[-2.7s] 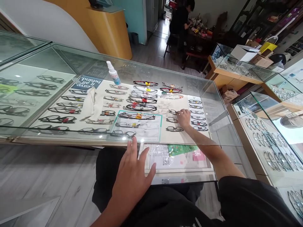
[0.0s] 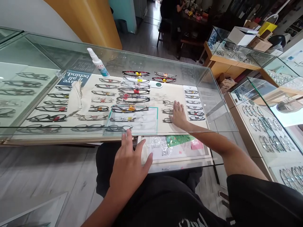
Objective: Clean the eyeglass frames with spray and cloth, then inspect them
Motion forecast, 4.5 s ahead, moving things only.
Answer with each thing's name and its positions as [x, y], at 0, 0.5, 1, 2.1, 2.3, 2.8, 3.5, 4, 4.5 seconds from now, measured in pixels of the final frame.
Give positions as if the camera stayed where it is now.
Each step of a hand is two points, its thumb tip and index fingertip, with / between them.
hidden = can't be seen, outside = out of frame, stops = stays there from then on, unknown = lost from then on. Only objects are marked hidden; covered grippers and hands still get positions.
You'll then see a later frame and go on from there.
clear pink eyeglass frame: [173, 117] [170, 97] stops
right hand: [170, 115]/[174, 104] [166, 101]/[169, 98] [170, 105]/[171, 104] [172, 122]/[175, 124] [173, 123]/[175, 125] [172, 110]/[171, 111] [171, 106]/[171, 103] [173, 106]/[171, 107] [167, 102]/[169, 100]

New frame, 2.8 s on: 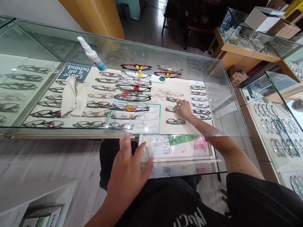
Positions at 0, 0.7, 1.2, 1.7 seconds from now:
right hand: [176, 108]/[175, 108] [175, 103]/[175, 100] [177, 103]/[175, 103] [171, 98]/[173, 96]

